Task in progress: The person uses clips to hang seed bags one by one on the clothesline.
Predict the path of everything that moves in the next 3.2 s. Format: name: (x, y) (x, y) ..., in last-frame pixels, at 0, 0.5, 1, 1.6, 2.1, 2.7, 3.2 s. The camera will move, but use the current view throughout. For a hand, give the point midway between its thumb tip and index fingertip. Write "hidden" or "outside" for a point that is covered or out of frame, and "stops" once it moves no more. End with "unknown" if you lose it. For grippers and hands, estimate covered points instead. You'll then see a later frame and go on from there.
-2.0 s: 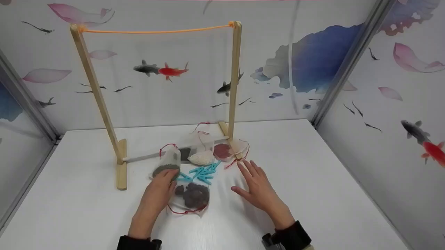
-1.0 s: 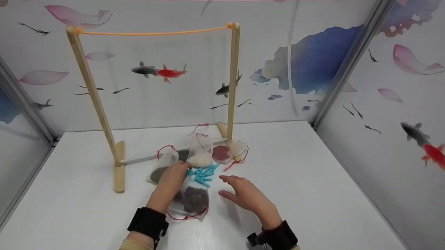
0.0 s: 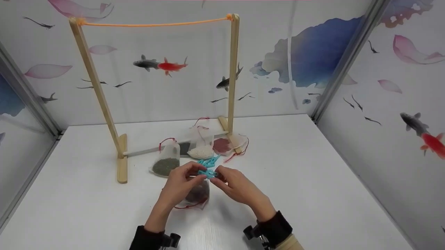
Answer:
mesh bag of large dark brown seeds: (197, 193) (197, 193) (197, 193) (191, 191) (196, 178) (189, 152) (155, 96)
blue clothespin: (207, 174) (209, 174) (207, 171) (215, 166) (214, 169) (206, 127) (173, 63)
left hand: (211, 173) (210, 172) (206, 168) (175, 190) (190, 166) (191, 138) (153, 78)
right hand: (217, 180) (218, 181) (219, 179) (225, 173) (222, 174) (218, 132) (188, 67)

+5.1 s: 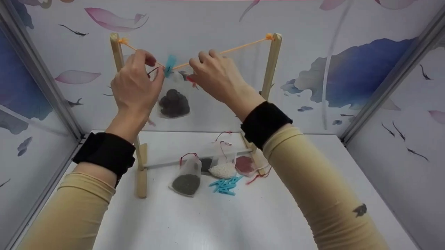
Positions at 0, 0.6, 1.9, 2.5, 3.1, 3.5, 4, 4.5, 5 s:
mesh bag of green seeds: (187, 178) (187, 178) (187, 178) (187, 178) (187, 178) (190, 176) (193, 196) (200, 203) (211, 173)
blue clothespin: hidden hidden (229, 201) (231, 194) (233, 194) (234, 193) (234, 193) (234, 186) (226, 125)
left hand: (161, 66) (211, 126) (230, 200) (232, 194) (232, 194) (205, 189) (198, 192) (205, 184) (217, 160)
right hand: (198, 74) (230, 124) (237, 202) (238, 200) (242, 199) (244, 198) (244, 198) (243, 191) (236, 130)

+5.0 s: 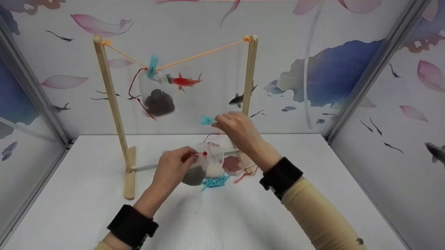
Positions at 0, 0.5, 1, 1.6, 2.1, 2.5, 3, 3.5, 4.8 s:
mesh bag of green seeds: (195, 169) (183, 118) (180, 100) (179, 95) (175, 94) (171, 96) (172, 101) (178, 103) (178, 103)
blue clothespin: (208, 121) (193, 75) (185, 59) (182, 66) (175, 69) stops
left hand: (202, 157) (191, 102) (179, 77) (177, 73) (175, 75) (171, 75) (172, 78) (190, 104) (215, 182)
right hand: (218, 126) (205, 80) (196, 64) (191, 70) (186, 70) (184, 71) (184, 73) (208, 96) (223, 199)

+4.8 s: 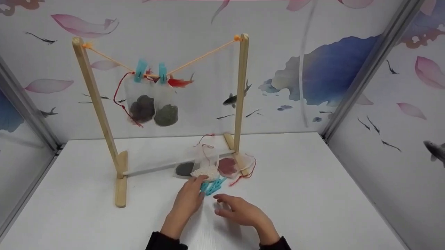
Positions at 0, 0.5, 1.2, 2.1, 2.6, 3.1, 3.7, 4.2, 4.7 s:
mesh bag of white seeds: (207, 166) (207, 166) (207, 166) (207, 166) (207, 166) (207, 166) (208, 171) (199, 143) (190, 106)
blue clothespin: (204, 186) (213, 184) (219, 185) (217, 183) (226, 176) (230, 175) (227, 179) (224, 126) (199, 69)
left hand: (209, 186) (219, 182) (221, 187) (218, 180) (208, 173) (208, 168) (210, 154) (204, 125) (188, 85)
right hand: (218, 204) (218, 185) (228, 192) (225, 190) (238, 182) (241, 182) (238, 184) (237, 134) (210, 75)

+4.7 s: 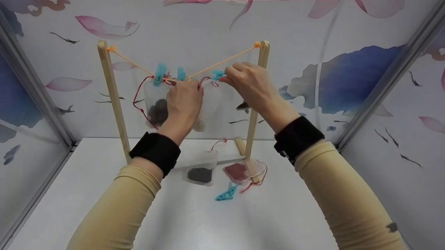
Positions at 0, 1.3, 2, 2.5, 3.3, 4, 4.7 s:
blue clothespin: (218, 74) (199, 74) stops
left hand: (205, 90) (205, 96) (224, 188) (223, 207) (228, 202) (237, 204) (235, 199)
right hand: (229, 81) (209, 80) (232, 193) (232, 214) (234, 208) (241, 204) (238, 205)

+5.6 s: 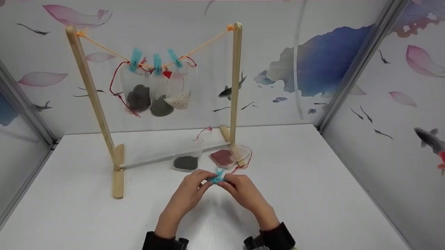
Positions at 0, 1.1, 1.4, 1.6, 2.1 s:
mesh bag of fine black seeds: (188, 160) (192, 158) (193, 161) (198, 159) (206, 115)
blue clothespin: (216, 180) (223, 172) (223, 165) (224, 138) (203, 55)
left hand: (219, 180) (190, 150) (193, 149) (203, 146) (212, 97)
right hand: (224, 186) (233, 179) (232, 171) (235, 146) (216, 65)

